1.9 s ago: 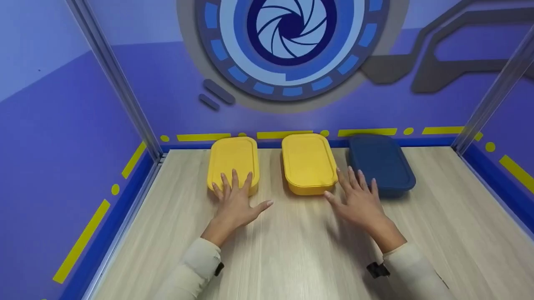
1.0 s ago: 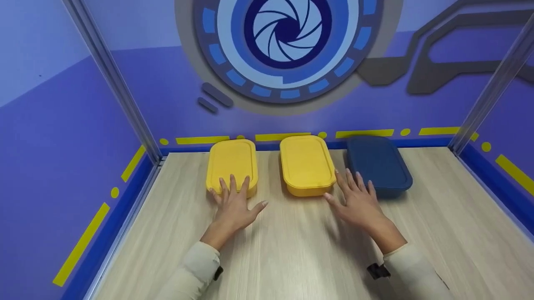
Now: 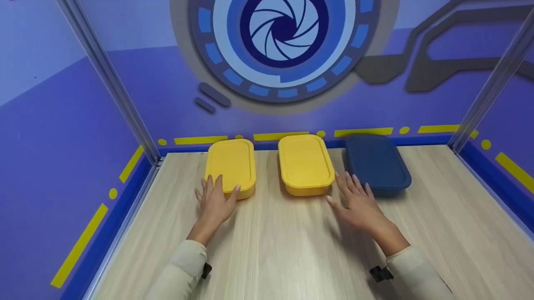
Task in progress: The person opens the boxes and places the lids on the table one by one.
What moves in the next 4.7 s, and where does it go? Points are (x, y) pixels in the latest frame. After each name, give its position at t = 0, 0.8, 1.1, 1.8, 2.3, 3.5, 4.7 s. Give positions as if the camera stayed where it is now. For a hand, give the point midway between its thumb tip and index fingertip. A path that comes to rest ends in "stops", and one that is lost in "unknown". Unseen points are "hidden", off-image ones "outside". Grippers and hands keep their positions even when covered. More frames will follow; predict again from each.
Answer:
left hand: (233, 184) (218, 175) (214, 171) (215, 173) (218, 179) stops
right hand: (334, 189) (333, 190) (326, 191) (274, 192) (257, 178) stops

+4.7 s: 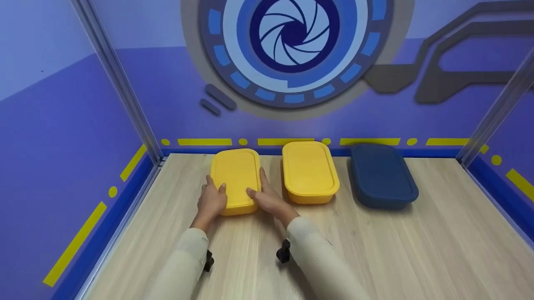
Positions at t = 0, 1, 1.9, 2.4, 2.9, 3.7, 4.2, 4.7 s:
yellow box lid: (236, 178) (236, 178) (242, 189) (249, 197) (251, 200) (256, 205) stops
yellow box base: (236, 186) (237, 186) (243, 197) (249, 205) (251, 208) (256, 213) stops
left hand: (217, 183) (219, 184) (225, 194) (231, 200) (233, 202) (238, 207) stops
right hand: (258, 181) (259, 181) (265, 193) (272, 202) (275, 206) (282, 212) stops

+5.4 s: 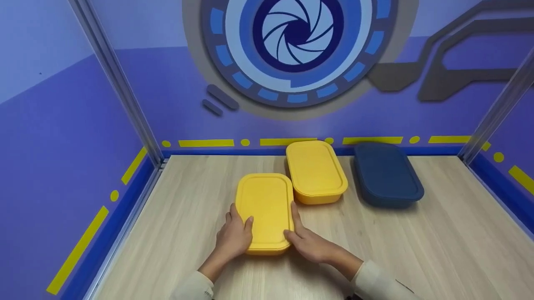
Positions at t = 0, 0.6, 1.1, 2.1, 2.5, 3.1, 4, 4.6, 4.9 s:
left hand: (245, 213) (245, 213) (245, 213) (245, 213) (245, 213) (246, 212) (255, 214) stops
right hand: (291, 217) (291, 217) (292, 217) (292, 218) (293, 219) (291, 229) (286, 233) stops

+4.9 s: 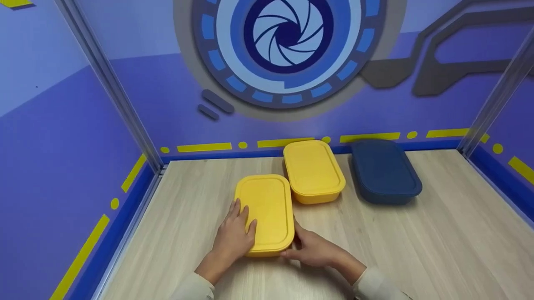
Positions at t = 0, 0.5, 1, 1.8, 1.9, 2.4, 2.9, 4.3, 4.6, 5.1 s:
left hand: (254, 216) (253, 216) (255, 219) (258, 225) (260, 228) (263, 237) stops

